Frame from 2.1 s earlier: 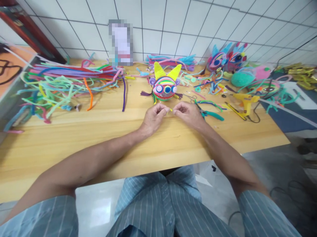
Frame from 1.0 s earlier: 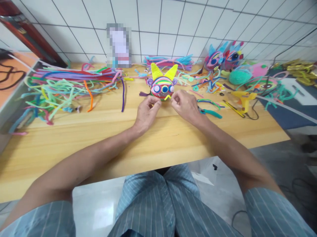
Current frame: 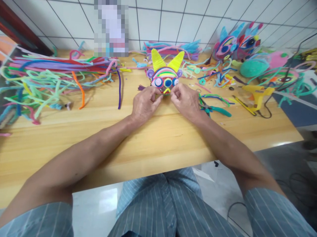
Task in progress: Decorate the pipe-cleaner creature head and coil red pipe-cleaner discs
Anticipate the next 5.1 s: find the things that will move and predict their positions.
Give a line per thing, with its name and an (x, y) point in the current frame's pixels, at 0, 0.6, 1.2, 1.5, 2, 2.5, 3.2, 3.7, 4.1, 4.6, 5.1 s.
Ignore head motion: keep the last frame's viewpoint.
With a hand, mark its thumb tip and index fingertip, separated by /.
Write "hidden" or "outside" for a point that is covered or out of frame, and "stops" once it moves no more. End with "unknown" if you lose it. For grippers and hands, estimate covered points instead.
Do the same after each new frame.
short bent yellow pipe-cleaner piece: (167, 90) (167, 89) (176, 89) (173, 91) (175, 87) (178, 88) (170, 93) (170, 97) (168, 95) (171, 103) (169, 105)
left hand: (161, 97)/(160, 96) (164, 95)/(157, 96) (161, 94)/(148, 78) (164, 96)/(151, 72) (163, 91)/(152, 65) (162, 90)/(149, 68) (168, 98)/(172, 87) (166, 99)/(171, 96) (165, 98)/(168, 95) (167, 105)/(170, 105) (166, 105)/(166, 107)
right hand: (172, 93)/(170, 93) (170, 91)/(170, 92) (180, 93)/(180, 94) (177, 95)/(177, 97) (175, 92)/(177, 94) (177, 91)/(179, 94) (175, 99)/(175, 99) (175, 103)/(175, 102) (172, 98)/(173, 99) (187, 105)/(187, 106) (245, 99)/(258, 102)

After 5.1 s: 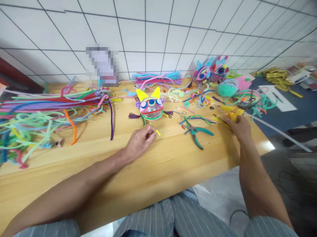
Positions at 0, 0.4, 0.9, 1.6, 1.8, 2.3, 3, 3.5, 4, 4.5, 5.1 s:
short bent yellow pipe-cleaner piece: (158, 132) (155, 124) (155, 122) (156, 123) (156, 123) (156, 123) (156, 122) (163, 132) (162, 132) (160, 123) (152, 111)
yellow hot glue gun: (232, 112) (246, 99) (189, 122) (183, 127) (183, 127) (183, 128) (218, 111) (243, 114) (241, 113) stops
left hand: (155, 133)/(156, 135) (159, 127)/(155, 129) (159, 125)/(157, 130) (159, 125)/(157, 131) (159, 125)/(157, 131) (159, 125)/(158, 130) (160, 126)/(157, 131) (160, 135)/(158, 138) (160, 135)/(157, 137) (156, 127)/(154, 131) (148, 117)/(150, 120)
right hand: (224, 118)/(234, 121) (231, 106)/(234, 108) (184, 129)/(184, 130) (181, 132)/(178, 127) (181, 132)/(178, 126) (182, 131)/(178, 127) (207, 119)/(202, 117) (237, 118)/(239, 120) (236, 118)/(239, 120) (195, 126)/(195, 122) (159, 113)/(154, 114)

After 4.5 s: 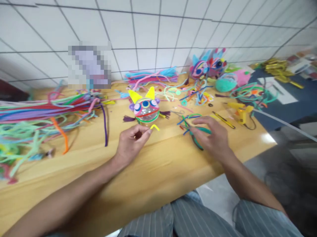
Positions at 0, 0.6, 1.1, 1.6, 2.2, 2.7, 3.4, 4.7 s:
short bent yellow pipe-cleaner piece: (155, 126) (144, 115) (146, 111) stops
left hand: (150, 132)/(148, 135) (141, 121)/(143, 125) (142, 118)/(141, 114) (142, 118)/(141, 111) (142, 117)/(143, 112) (141, 116)/(145, 112) (141, 117)/(147, 112) (141, 118)/(147, 110)
right hand: (191, 127)/(192, 123) (152, 117)/(147, 118) (154, 111)/(149, 113) (153, 112)/(149, 113) (153, 112)/(148, 113) (153, 112)/(148, 113) (157, 112)/(147, 111) (154, 113)/(146, 111)

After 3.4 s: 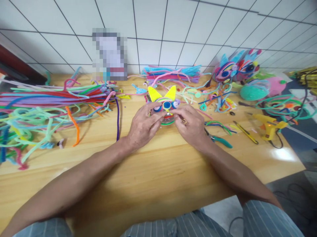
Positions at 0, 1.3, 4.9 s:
left hand: (160, 119)/(167, 114) (159, 120)/(169, 112) (164, 116)/(147, 99)
right hand: (178, 115)/(168, 114) (175, 116)/(168, 113) (171, 112)/(176, 101)

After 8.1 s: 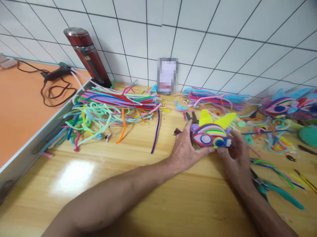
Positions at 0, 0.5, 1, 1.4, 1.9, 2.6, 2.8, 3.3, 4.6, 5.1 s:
short bent yellow pipe-cleaner piece: (216, 148) (213, 145) (213, 146) (212, 144) (212, 145) (211, 144) (211, 144) (214, 147) (211, 144) (210, 144)
right hand: (215, 146)/(229, 129) (214, 145)/(226, 128) (214, 146)/(226, 128) (218, 148)/(226, 128) (219, 151)/(228, 129) (217, 149)/(224, 128) (216, 149)/(224, 127) (232, 145)/(235, 130) (213, 144)/(227, 128) (214, 146)/(224, 127)

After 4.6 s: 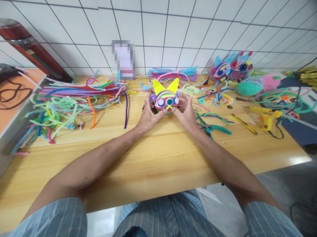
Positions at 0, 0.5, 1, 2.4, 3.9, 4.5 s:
yellow hot glue gun: (267, 117) (267, 117) (267, 117) (273, 116) (194, 107) (194, 107)
left hand: (169, 112)/(153, 89) (168, 111)/(154, 90) (167, 110)/(153, 90) (164, 106)/(148, 88) (169, 107)/(151, 83) (168, 109)/(152, 85)
right hand: (170, 108)/(179, 93) (169, 108)/(177, 93) (170, 108)/(179, 92) (257, 121)/(270, 121) (189, 115)/(190, 116) (189, 114)/(191, 118)

